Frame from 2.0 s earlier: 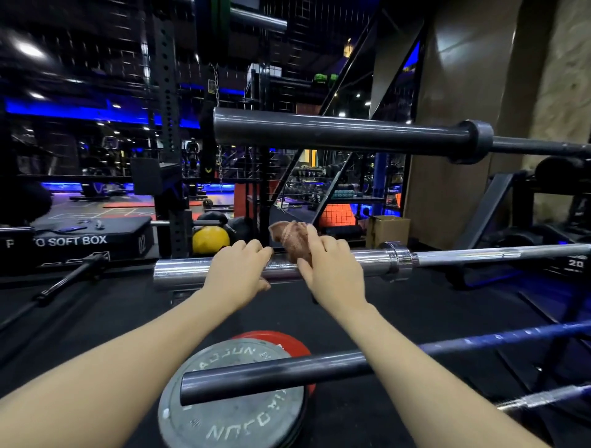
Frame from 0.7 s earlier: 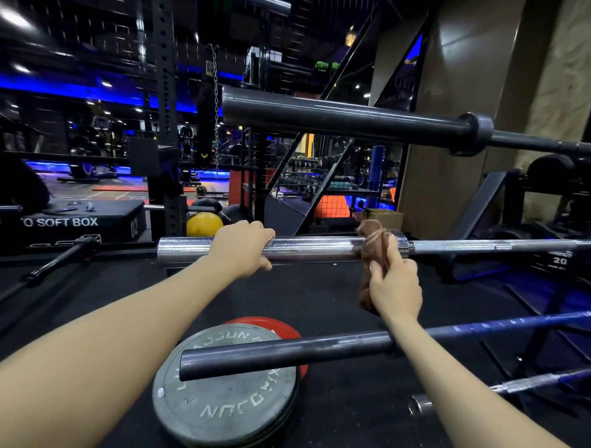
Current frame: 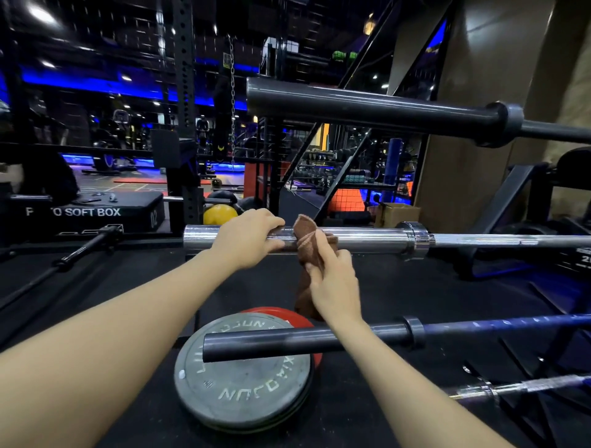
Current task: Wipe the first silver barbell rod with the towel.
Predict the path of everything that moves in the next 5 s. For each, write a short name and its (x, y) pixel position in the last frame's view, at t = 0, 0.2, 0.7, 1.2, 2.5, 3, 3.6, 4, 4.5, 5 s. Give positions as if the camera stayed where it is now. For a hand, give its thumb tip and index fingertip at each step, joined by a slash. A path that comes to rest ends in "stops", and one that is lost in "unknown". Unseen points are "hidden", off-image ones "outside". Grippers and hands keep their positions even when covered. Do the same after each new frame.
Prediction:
brown towel: (309, 259) (337, 260) (217, 258) (289, 247) (205, 245) (370, 237) (394, 237) (311, 234) (285, 233) (251, 229)
left hand: (284, 238)/(284, 220) (222, 221)/(211, 210) (184, 224)/(197, 222) (187, 229)/(184, 231) (160, 211)/(173, 221) (302, 242)/(290, 215) (272, 276)/(286, 248) (279, 256)/(285, 240) (199, 220)/(187, 237) (197, 226)/(201, 232)
right hand: (312, 262)/(318, 225) (340, 259)/(352, 228) (219, 255)/(227, 220) (294, 236)/(307, 221) (214, 243)/(217, 225) (378, 224)/(382, 215) (405, 221)/(405, 214) (320, 220)/(316, 211) (292, 217)/(286, 208) (263, 241)/(257, 218)

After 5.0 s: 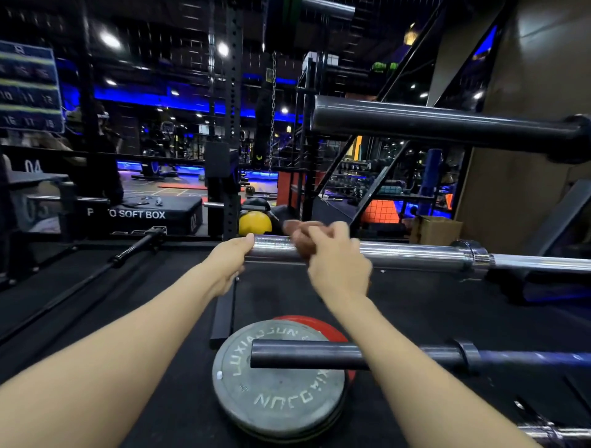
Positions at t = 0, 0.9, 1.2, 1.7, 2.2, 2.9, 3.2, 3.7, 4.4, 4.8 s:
brown towel: (307, 240) (364, 258) (311, 254) (337, 259) (244, 254) (259, 258) (229, 260) (388, 266) (476, 289) (499, 271)
left hand: (253, 235)/(254, 240) (252, 254)/(253, 234) (250, 257)/(252, 231) (249, 252)/(250, 233) (233, 243)/(250, 241) (239, 232)/(253, 251) (206, 232)/(219, 246) (335, 241)/(338, 226) (429, 249)/(429, 239) (453, 247)/(447, 242)
right hand: (317, 253)/(312, 229) (369, 243)/(374, 228) (318, 245)/(314, 237) (345, 255)/(346, 230) (256, 268)/(246, 237) (273, 266)/(259, 242) (254, 269)/(238, 246) (407, 267)/(401, 243) (501, 281)/(482, 270) (527, 265)/(500, 260)

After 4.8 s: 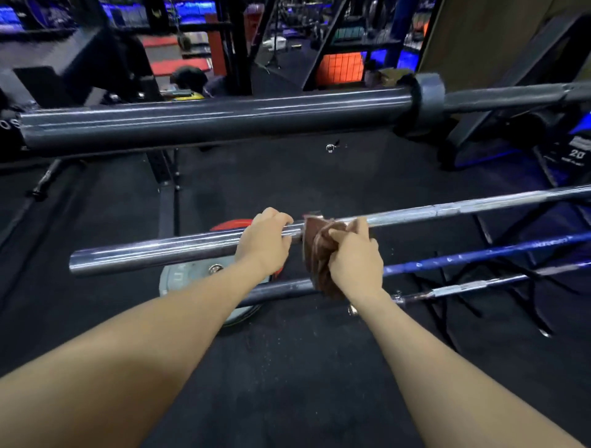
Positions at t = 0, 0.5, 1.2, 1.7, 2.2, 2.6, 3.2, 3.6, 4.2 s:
brown towel: (322, 253) (346, 214) (331, 228) (328, 231) (329, 230) (336, 227) (347, 222) (342, 227) (353, 226)
left hand: (288, 231)/(291, 219) (321, 238)/(314, 205) (326, 245)/(311, 210) (327, 246)/(313, 214) (329, 244)/(312, 210) (330, 243)/(318, 214) (331, 246)/(316, 211) (329, 245)/(319, 222) (335, 241)/(314, 216)
right hand: (344, 250)/(331, 237) (342, 221)/(343, 194) (329, 213)/(324, 206) (326, 211)/(322, 218) (323, 204)/(322, 214) (333, 215)/(328, 216) (360, 243)/(349, 220) (330, 242)/(325, 221) (345, 225)/(341, 222)

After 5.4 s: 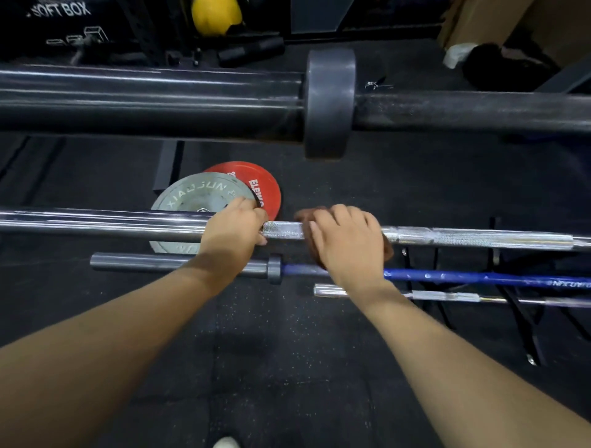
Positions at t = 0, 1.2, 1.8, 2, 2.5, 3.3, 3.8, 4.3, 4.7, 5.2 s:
brown towel: (332, 237) (370, 232) (364, 237) (326, 243) (348, 242) (362, 240) (422, 244) (424, 239) (433, 237) (439, 240)
left hand: (265, 232)/(261, 214) (266, 230)/(260, 223) (268, 233)/(263, 224) (269, 232)/(263, 225) (273, 232)/(267, 221) (306, 243)/(305, 223) (361, 237)/(354, 226) (360, 234)/(351, 228) (381, 234)/(370, 230) (381, 233)/(366, 236)
right hand: (317, 222)/(323, 224) (354, 244)/(353, 219) (348, 243)/(350, 215) (289, 228)/(301, 217) (323, 215)/(336, 222) (335, 221)/(342, 221) (396, 216)/(401, 225) (399, 205)/(403, 218) (417, 229)/(413, 220) (418, 218)/(420, 228)

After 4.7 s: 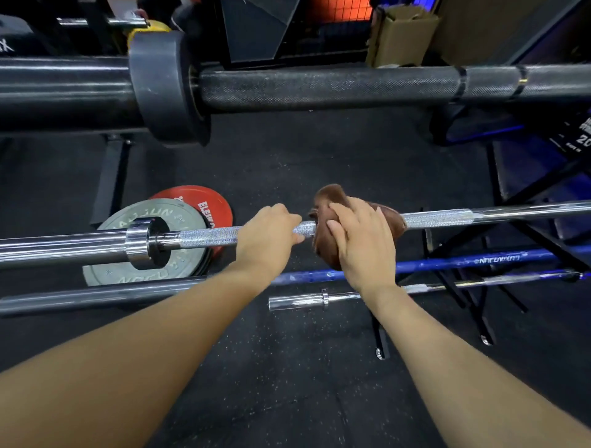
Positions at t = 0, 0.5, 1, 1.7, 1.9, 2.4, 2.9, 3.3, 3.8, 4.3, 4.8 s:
brown towel: (349, 226) (356, 228) (358, 228) (358, 227) (357, 225) (358, 227) (358, 225) (372, 231) (373, 226) stops
right hand: (331, 220)/(331, 213) (332, 210)/(339, 220) (336, 207)/(342, 217) (339, 205)/(339, 213) (340, 194)/(340, 202) (332, 194)/(333, 206) (323, 196)/(325, 206) (331, 214)/(326, 216) (348, 233)/(342, 221) (354, 228)/(348, 221) (352, 218)/(352, 221)

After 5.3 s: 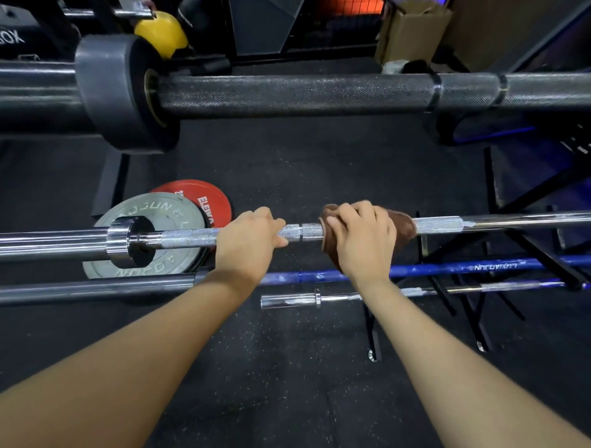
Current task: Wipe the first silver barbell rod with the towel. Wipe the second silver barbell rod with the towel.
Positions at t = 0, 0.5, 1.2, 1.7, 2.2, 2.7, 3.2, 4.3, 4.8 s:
brown towel: (362, 234) (343, 231) (348, 240) (372, 237) (384, 238) (354, 246) (363, 230) (434, 331) (427, 306)
left hand: (283, 230)/(275, 230) (283, 231)/(274, 231) (282, 232)/(279, 223) (282, 230)/(276, 226) (285, 229)/(280, 223) (285, 228)/(280, 221) (360, 265)/(346, 233) (423, 266)/(401, 256) (392, 287)/(387, 273)
right hand: (335, 215)/(336, 218) (316, 206)/(311, 207) (309, 210)/(314, 226) (316, 216)/(317, 222) (331, 206)/(336, 223) (333, 198)/(340, 214) (391, 194)/(374, 208) (453, 312)/(442, 311) (455, 290)/(464, 277)

